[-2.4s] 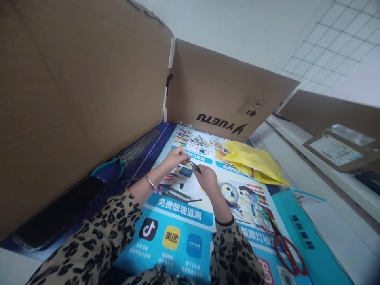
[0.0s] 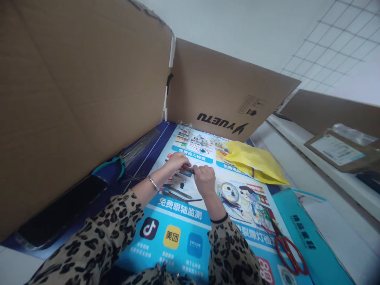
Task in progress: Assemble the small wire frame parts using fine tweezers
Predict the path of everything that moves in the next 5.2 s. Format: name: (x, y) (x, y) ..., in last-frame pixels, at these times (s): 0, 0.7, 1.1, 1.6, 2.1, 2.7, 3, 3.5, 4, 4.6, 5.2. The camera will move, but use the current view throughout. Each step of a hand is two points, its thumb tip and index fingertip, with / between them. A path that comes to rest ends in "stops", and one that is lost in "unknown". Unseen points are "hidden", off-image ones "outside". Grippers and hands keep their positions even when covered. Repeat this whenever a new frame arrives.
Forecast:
left hand: (191, 163)/(188, 163) (190, 163)/(188, 163) (187, 165)/(186, 165) (186, 164)/(185, 165) (187, 165)/(186, 165) (188, 163)/(188, 164) (192, 162)/(190, 163) (191, 165)/(189, 168) (191, 171)/(189, 173) (189, 166)/(187, 168) (190, 162)/(188, 165)
right hand: (196, 170)/(194, 167) (195, 171)/(194, 168) (194, 171)/(193, 170) (195, 172)/(193, 169) (194, 172)/(192, 169) (192, 174)/(192, 175) (191, 173)/(191, 173) (192, 175)/(191, 174) (187, 178)/(189, 181) (187, 178)/(189, 181) (189, 174)/(189, 175)

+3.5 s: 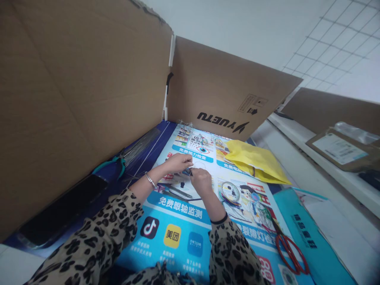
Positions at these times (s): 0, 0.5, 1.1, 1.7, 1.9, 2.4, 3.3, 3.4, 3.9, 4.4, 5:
small needle-nose pliers: (191, 172) (190, 175) (190, 175) (190, 172) (190, 172) (191, 174) (203, 167) stops
right hand: (192, 174)/(192, 173) (188, 177)/(189, 180) (187, 177)/(189, 180) (189, 174)/(190, 175) (189, 174)/(190, 175) (187, 175)/(190, 178) (196, 166)/(194, 167) stops

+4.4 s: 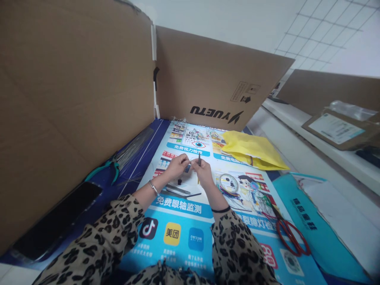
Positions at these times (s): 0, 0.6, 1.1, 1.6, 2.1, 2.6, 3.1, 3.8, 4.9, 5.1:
small needle-nose pliers: (199, 162) (200, 162) (202, 161) (200, 161) (202, 161) (205, 161) (214, 160) (209, 161) (198, 166) (198, 165)
small silver wire part: hidden hidden hidden hidden hidden hidden hidden (180, 170) (187, 162) (188, 163)
left hand: (189, 162)/(187, 165) (189, 161)/(187, 166) (190, 163)/(187, 169) (189, 162)/(186, 169) (190, 161)/(186, 168) (179, 156)/(178, 159) (187, 153)/(187, 156) (178, 164)/(178, 164) (188, 162)/(186, 164) (188, 163)/(186, 164)
right hand: (193, 162)/(192, 163) (193, 161)/(192, 163) (195, 160)/(194, 162) (195, 160)/(194, 162) (195, 160)/(195, 161) (199, 158)/(199, 160) (207, 157)/(206, 159) (202, 158)/(202, 160) (193, 164)/(193, 166) (192, 163)/(192, 165)

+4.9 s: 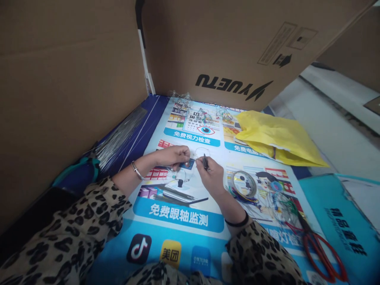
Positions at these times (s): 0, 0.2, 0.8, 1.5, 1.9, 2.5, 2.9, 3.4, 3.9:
small needle-nose pliers: (205, 164) (205, 163) (202, 164) (205, 163) (203, 163) (206, 162) (210, 160) (215, 158) (216, 158)
small silver wire part: (191, 159) (192, 159) (191, 160) (193, 157) (193, 157) (194, 157) (195, 159) (191, 156) (185, 150)
left hand: (191, 160)/(188, 160) (192, 161)/(189, 160) (193, 159)/(190, 162) (194, 159)/(190, 162) (195, 158)/(191, 161) (195, 159)/(190, 162) (195, 161)/(191, 164) (192, 156)/(188, 160) (186, 147)/(183, 151)
right hand: (198, 162)/(198, 163) (198, 161)/(197, 163) (197, 163)/(198, 168) (198, 161)/(198, 164) (197, 162)/(199, 168) (199, 161)/(199, 164) (202, 159)/(202, 161) (207, 155)/(204, 155) (207, 159)/(208, 155)

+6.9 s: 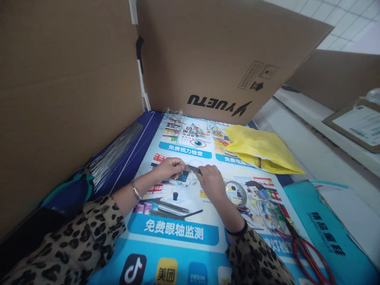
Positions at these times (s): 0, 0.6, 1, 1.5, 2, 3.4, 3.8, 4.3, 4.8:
small needle-nose pliers: (196, 170) (197, 170) (197, 170) (196, 171) (196, 171) (204, 169) (204, 169) (208, 166) (207, 166)
small silver wire part: (185, 167) (186, 165) (186, 166) (186, 167) (186, 167) (188, 174) stops

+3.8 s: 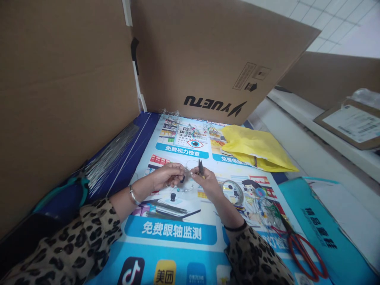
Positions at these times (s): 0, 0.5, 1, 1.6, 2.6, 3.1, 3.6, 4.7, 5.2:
small needle-nose pliers: (201, 169) (204, 166) (204, 166) (202, 167) (201, 169) (201, 169) (191, 173) stops
left hand: (185, 173)/(183, 174) (186, 170)/(183, 173) (187, 173)/(184, 175) (189, 177)/(185, 178) (188, 183)/(185, 186) (186, 180)/(187, 182) (181, 172)/(181, 173) stops

